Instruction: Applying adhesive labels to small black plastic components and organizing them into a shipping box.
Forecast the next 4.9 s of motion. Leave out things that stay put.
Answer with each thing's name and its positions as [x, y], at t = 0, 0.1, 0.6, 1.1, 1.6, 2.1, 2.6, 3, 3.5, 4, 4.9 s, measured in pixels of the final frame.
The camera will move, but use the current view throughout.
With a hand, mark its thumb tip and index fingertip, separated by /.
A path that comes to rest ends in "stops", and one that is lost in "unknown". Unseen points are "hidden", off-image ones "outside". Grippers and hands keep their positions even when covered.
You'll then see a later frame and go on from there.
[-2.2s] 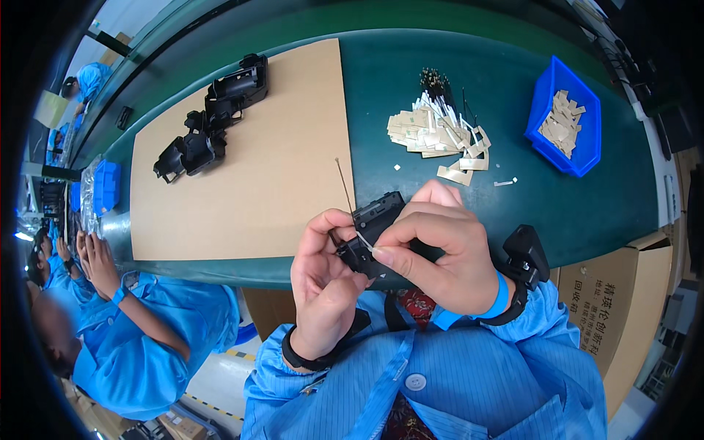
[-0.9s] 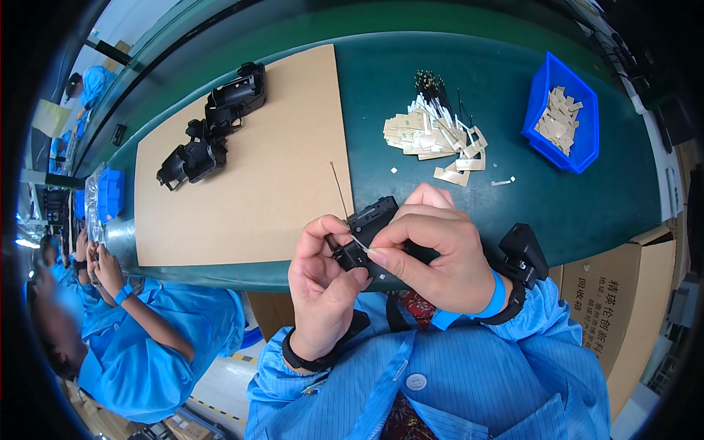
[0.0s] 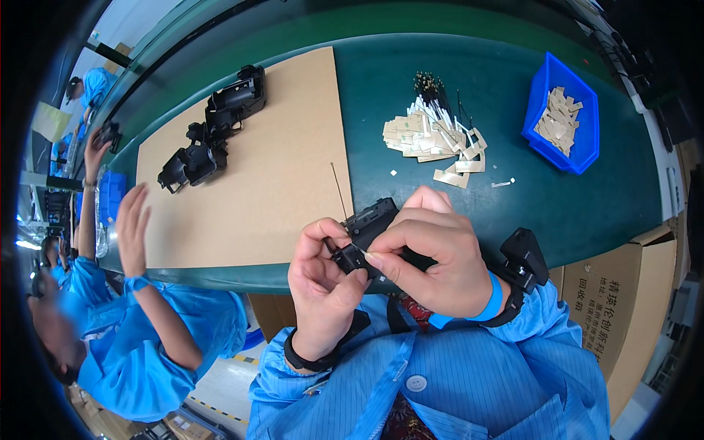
black plastic housing: [367, 234] [368, 234] [368, 235] [364, 237] [361, 239] [358, 242] [364, 244] [358, 232] [350, 226] [351, 222] [356, 224]
adhesive antenna with wire: [355, 246] [356, 246] [349, 242] [343, 246] [343, 247] [343, 252] [349, 258] [337, 246] stops
left hand: [365, 271]/[339, 228] [367, 271]/[336, 227] [359, 267]/[328, 226] [340, 257]/[328, 224] [346, 258]/[322, 212] [348, 260]/[333, 211] [339, 239]/[353, 211] [364, 272]/[339, 204] [364, 280]/[325, 202] [363, 278]/[321, 209] [362, 287]/[318, 211]
right hand: [377, 261]/[380, 254] [377, 262]/[381, 257] [398, 241]/[394, 180] [400, 250]/[382, 201] [406, 256]/[387, 210] [401, 261]/[381, 220] [402, 253]/[380, 215] [400, 255]/[400, 214] [390, 265]/[387, 256] [381, 266]/[385, 249] [505, 169]/[516, 162]

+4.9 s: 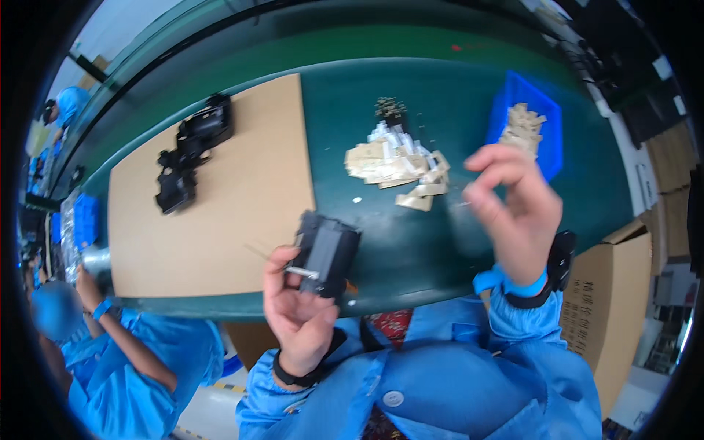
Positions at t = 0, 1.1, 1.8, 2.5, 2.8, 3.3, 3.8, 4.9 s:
black plastic housing: [326, 255] [346, 254] [351, 258] [366, 268] [242, 96] [192, 21] [192, 21] hidden
adhesive antenna with wire: [304, 272] [326, 269] [322, 271] [333, 276] hidden hidden hidden hidden
left hand: [335, 312]/[288, 241] [362, 298]/[319, 238] [362, 301]/[313, 238] [342, 286]/[333, 239] [234, 88]/[234, 74] [277, 142]/[276, 104] [309, 305]/[321, 268] [195, 51]/[189, 35]
right hand: [469, 192]/[479, 185] [376, 269]/[390, 258] [375, 255]/[388, 202] [377, 260]/[372, 222] [451, 172]/[456, 165] [433, 190]/[442, 174] [429, 176]/[440, 167] [458, 225]/[469, 183]

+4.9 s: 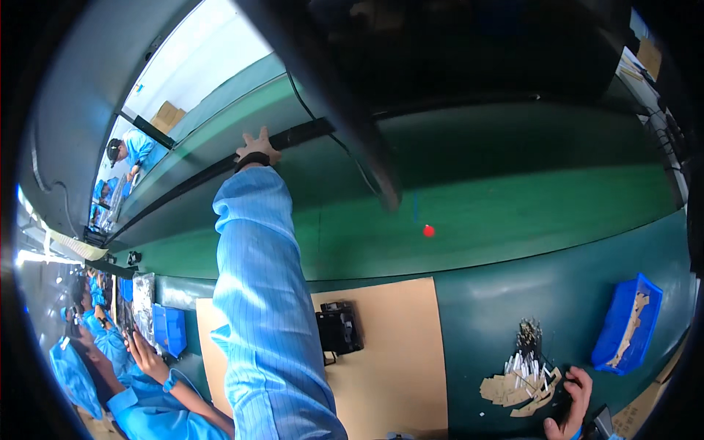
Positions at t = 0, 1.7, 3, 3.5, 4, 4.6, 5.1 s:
tan backing paper with cutout: hidden hidden outside outside [638, 345] hidden hidden
left hand: [275, 153]/[264, 129] outside outside outside outside outside outside
right hand: [548, 418]/[568, 381] [541, 402]/[541, 396] outside outside [646, 352]/[648, 346] outside outside

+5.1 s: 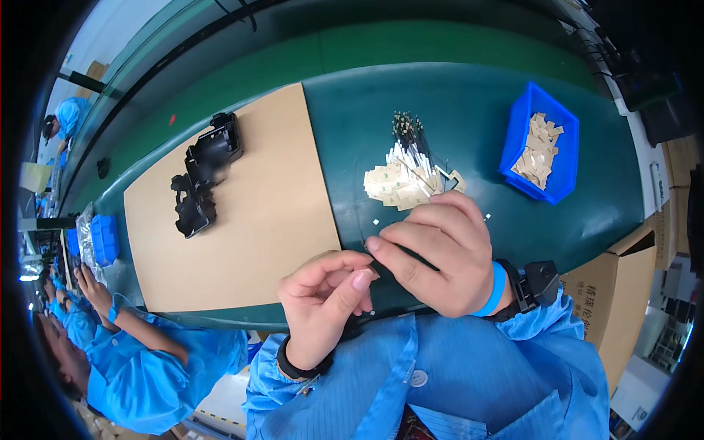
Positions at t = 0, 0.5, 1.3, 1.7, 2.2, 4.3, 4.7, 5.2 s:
adhesive antenna with wire: [370, 260] [354, 262] [368, 263] [385, 229] [385, 229] [360, 260] stops
black plastic housing: [196, 217] [196, 217] [196, 217] [196, 217] [212, 247] [372, 243] stops
black plastic housing: [185, 187] [185, 187] [185, 187] [185, 187] [222, 229] [251, 241] stops
left hand: [361, 273]/[365, 255] [353, 275]/[355, 263] [362, 285]/[363, 264] [209, 242]/[193, 220] [200, 257]/[204, 253] [359, 294]/[332, 217] [361, 293]/[333, 221] [366, 287]/[334, 222]
right hand: [400, 260]/[382, 241] [397, 262]/[396, 236] [380, 267]/[384, 259] [397, 226]/[404, 222] [392, 223]/[394, 220] [380, 272]/[388, 263] [383, 270]/[388, 269] [378, 271]/[387, 262]

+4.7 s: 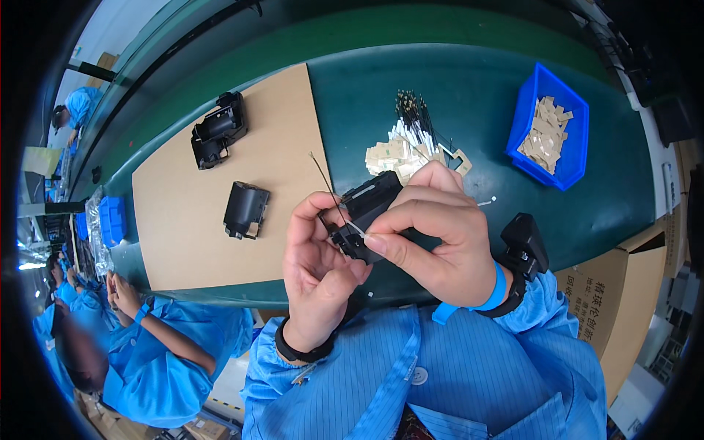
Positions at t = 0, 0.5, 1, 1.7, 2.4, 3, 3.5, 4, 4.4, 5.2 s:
adhesive antenna with wire: [354, 232] [353, 234] [353, 233] [354, 230] [353, 230] [346, 226] [344, 227] [347, 239] [366, 264] [368, 237]
black plastic housing: [366, 214] [365, 215] [365, 214] [367, 213] [369, 214] [366, 212] [354, 200] [345, 209] [345, 217] [348, 242]
left hand: [354, 266]/[328, 192] [359, 261]/[330, 192] [362, 256]/[329, 192] [366, 255]/[329, 192] [363, 254]/[332, 190] [346, 252]/[321, 191] [330, 248]/[308, 191] [315, 250]/[300, 227] [333, 274]/[313, 255] [368, 273]/[339, 235]
right hand: [376, 242]/[382, 241] [371, 243]/[381, 235] [372, 241]/[379, 234] [375, 239]/[381, 232] [384, 244]/[381, 233] [396, 239]/[398, 221] [386, 244]/[395, 234] [379, 252]/[380, 246] [388, 262]/[378, 267] [393, 245]/[401, 240]

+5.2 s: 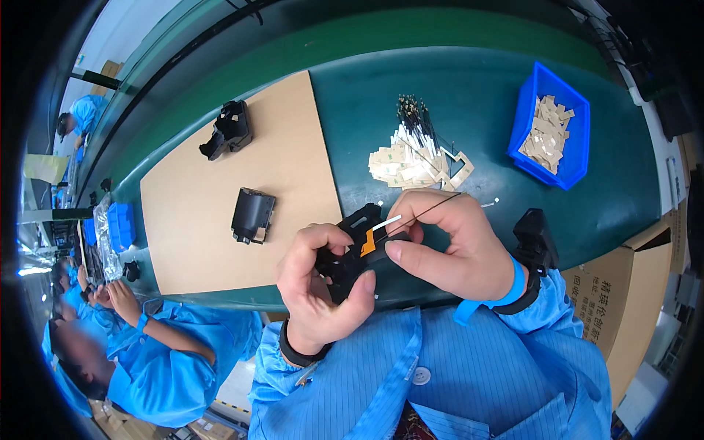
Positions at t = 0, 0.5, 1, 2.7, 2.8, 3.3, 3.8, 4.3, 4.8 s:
black plastic housing: [350, 247] [367, 257] hidden [368, 222] stops
left hand: [370, 277]/[342, 240] [346, 245]/[344, 239] unknown
right hand: [394, 249]/[402, 244] [394, 254]/[395, 236] [383, 240]/[391, 235] [377, 247]/[381, 240] stops

